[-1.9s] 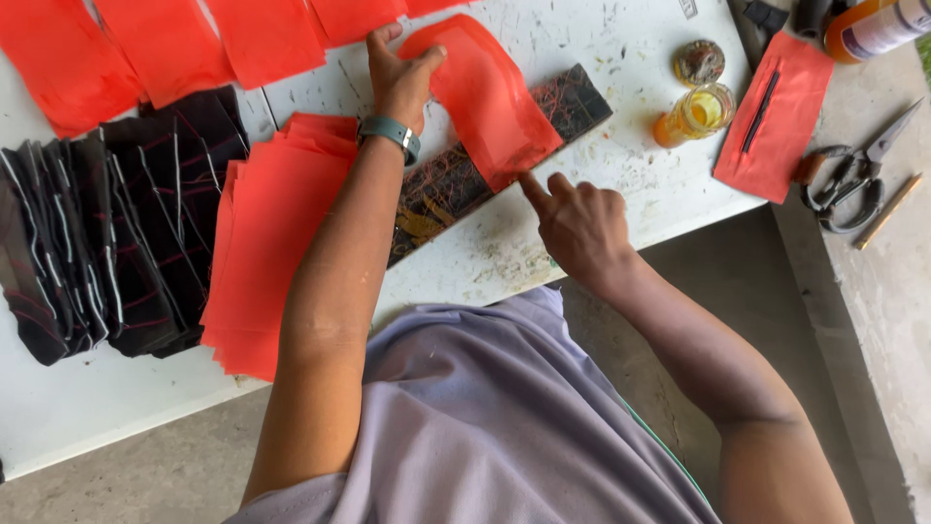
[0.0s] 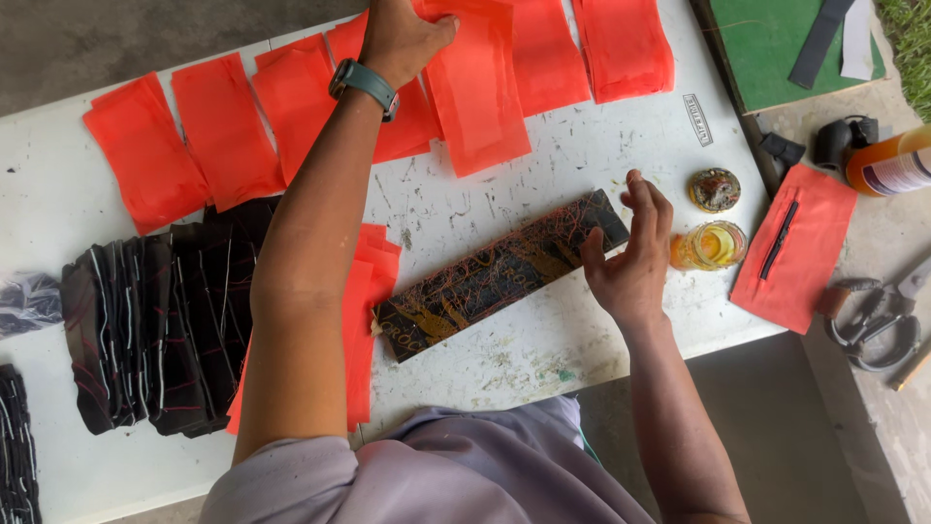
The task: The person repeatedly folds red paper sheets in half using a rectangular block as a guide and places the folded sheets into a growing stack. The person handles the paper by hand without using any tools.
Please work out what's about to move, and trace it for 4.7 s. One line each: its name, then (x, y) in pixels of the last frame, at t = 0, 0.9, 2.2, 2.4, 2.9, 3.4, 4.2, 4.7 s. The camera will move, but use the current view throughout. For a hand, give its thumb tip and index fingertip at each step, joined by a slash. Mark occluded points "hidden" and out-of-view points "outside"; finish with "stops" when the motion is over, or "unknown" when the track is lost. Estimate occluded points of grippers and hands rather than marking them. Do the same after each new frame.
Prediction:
red rectangular sheet: (477, 84) (442, 62) (422, 56) (431, 60) (479, 125) stops
red rectangular sheet: (356, 327) (356, 327) (356, 327) (356, 327) (356, 327) (334, 370) (418, 270) (539, 286)
left hand: (451, 22)/outside (425, 1)/outside (439, 116)/(441, 99) (444, 112)/(444, 88) (392, 167)/(371, 142) (313, 304)/(299, 296) (396, 319)/(367, 269) (489, 293)/(477, 244)
right hand: (599, 231)/(638, 170) (425, 69)/(433, 11) outside outside (510, 248)/(530, 180) (498, 276)/(506, 212) (457, 277)/(469, 181) (600, 266)/(634, 207)

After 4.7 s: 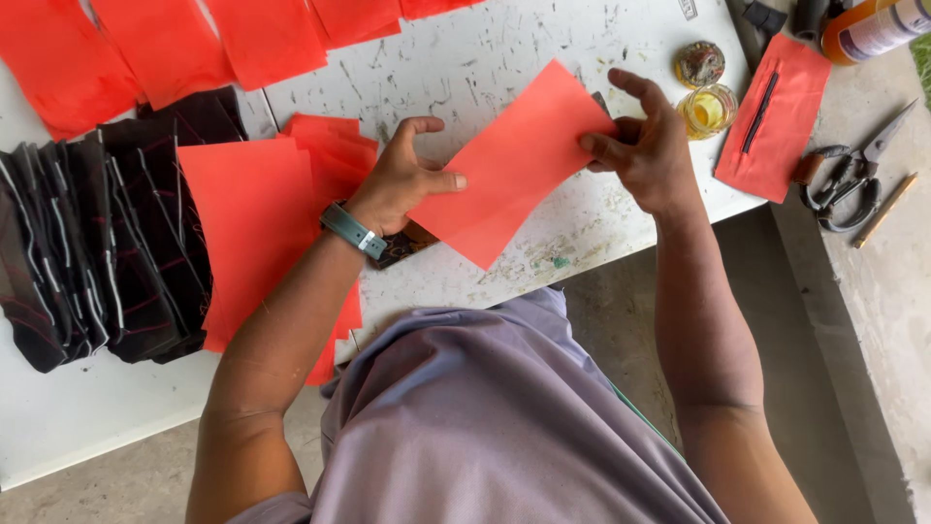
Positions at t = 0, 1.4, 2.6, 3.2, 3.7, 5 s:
red rectangular sheet: (512, 163) (532, 144) (544, 135) (537, 138) (512, 154) (555, 133)
left hand: (460, 170)/(443, 118) (446, 181)/(423, 133) (453, 179)/(427, 120) (453, 174)/(430, 118) (449, 183)/(425, 127) (463, 175)/(436, 128)
right hand: (579, 133)/(616, 66) (660, 141)/(708, 80) (608, 210)/(637, 123) (579, 248)/(571, 157) (534, 272)/(504, 201) (620, 209)/(623, 127)

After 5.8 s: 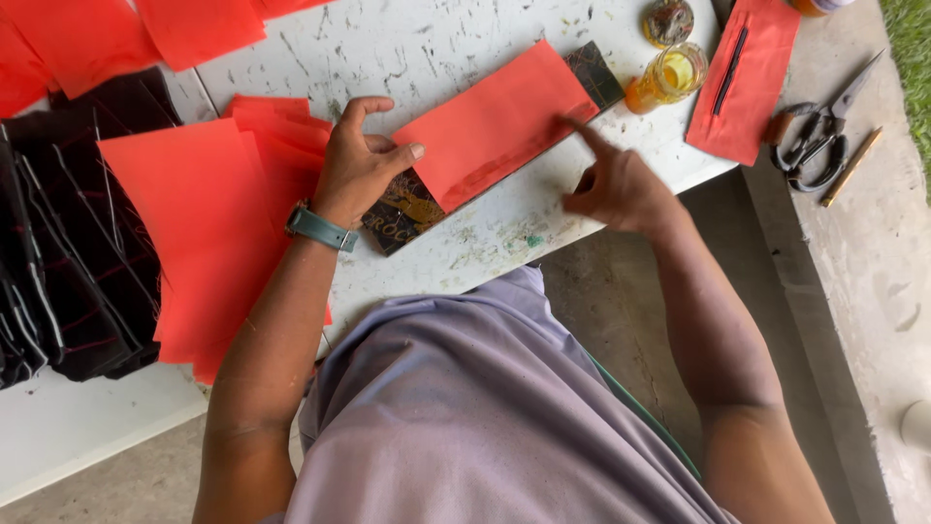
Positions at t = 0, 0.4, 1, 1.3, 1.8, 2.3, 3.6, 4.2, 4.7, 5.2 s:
red rectangular sheet: (495, 125) (491, 122) (499, 127) (495, 130) (485, 134) (500, 124) (505, 123) (512, 94) (672, 73) (463, 49)
left hand: (420, 150)/(391, 104) (417, 152)/(386, 105) (420, 155)/(389, 105) (415, 161)/(382, 110) (408, 161)/(374, 111) (407, 136)/(375, 92) (532, 94)/(514, 52) (517, 82)/(524, 74) (617, 59)/(603, 39) (416, 2)/outside
right hand: (582, 194)/(579, 111) (532, 235)/(512, 146) (547, 214)/(501, 159) (557, 211)/(519, 166) (586, 179)/(574, 110) (591, 160)/(596, 125) (529, 252)/(503, 174) (606, 141)/(629, 52) (706, 94)/(738, 31) (683, 132)/(704, 78)

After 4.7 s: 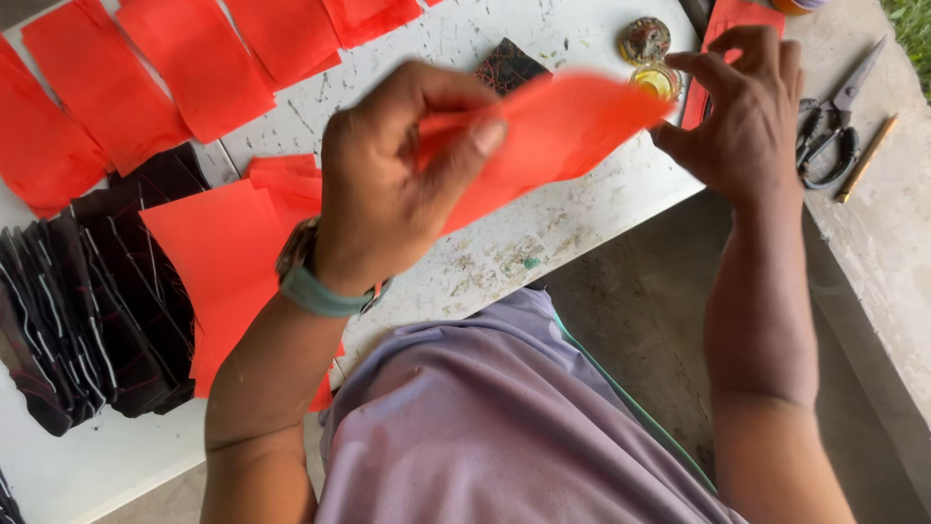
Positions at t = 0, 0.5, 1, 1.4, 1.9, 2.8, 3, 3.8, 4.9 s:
red rectangular sheet: (535, 138) (434, 118) (407, 126) (407, 125) (409, 129) (410, 130) (407, 129) (420, 130) (484, 63)
left hand: (485, 135)/(475, 120) (388, 87)/(386, 78) (353, 94)/(350, 87) (351, 93)/(348, 89) (356, 95)/(328, 85) (348, 103)/(319, 85) (347, 100)/(316, 82) (340, 88)/(334, 99) unknown
right hand: (652, 129)/(668, 72) (644, 164)/(654, 114) (541, 237)/(518, 142) (468, 254)/(447, 171) (532, 182)/(520, 144) (466, 258)/(446, 161) (458, 269)/(428, 189) (489, 234)/(450, 203) (648, 132)/(663, 80)

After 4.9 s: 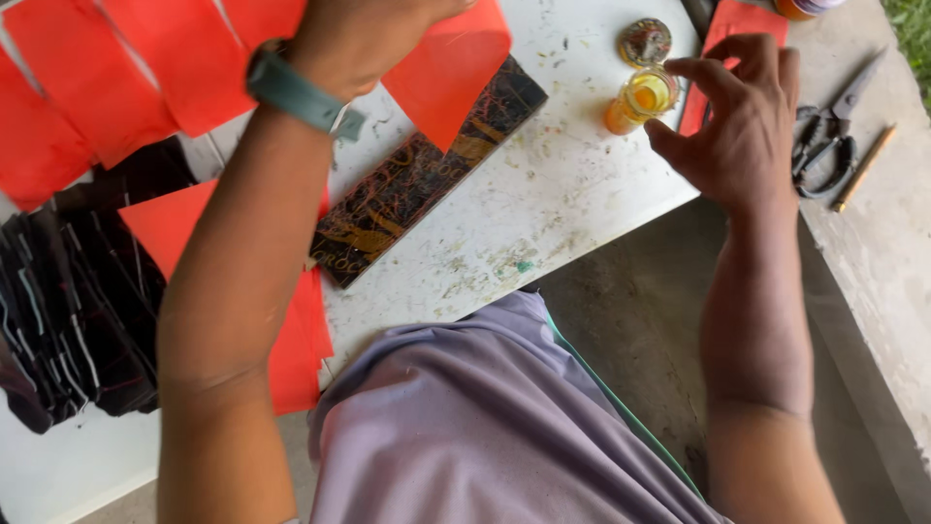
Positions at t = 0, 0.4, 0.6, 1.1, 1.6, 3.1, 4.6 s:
red rectangular sheet: (482, 44) (520, 8) (455, 79) (411, 157) (412, 164) (430, 160) (439, 150)
right hand: (653, 127)/(672, 72) (635, 150)/(643, 101) (651, 152)/(659, 96) (543, 239)/(535, 135) (475, 280)/(435, 189) (650, 147)/(654, 125) (470, 258)/(430, 200)

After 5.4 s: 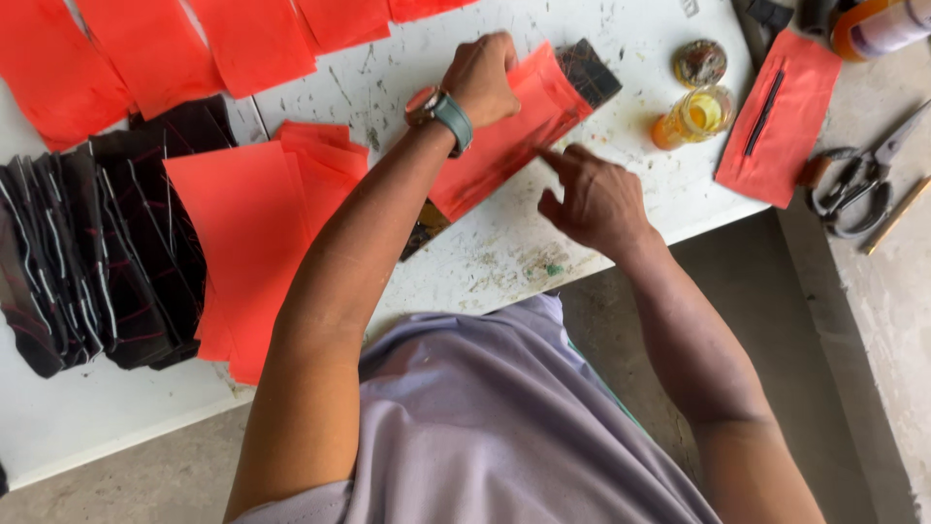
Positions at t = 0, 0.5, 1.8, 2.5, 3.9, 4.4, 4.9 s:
red rectangular sheet: (509, 131) (512, 124) (483, 82) (462, 96) stops
left hand: (511, 95)/(503, 66) (518, 79)/(515, 50) (455, 54)/(449, 43) (423, 54)/(415, 47) (425, 50)/(412, 34) stops
right hand: (560, 190)/(530, 139) (561, 170)/(554, 131) (680, 155)/(708, 113) (555, 248)/(547, 155) (601, 199)/(610, 115) (507, 240)/(486, 167) (556, 197)/(533, 144)

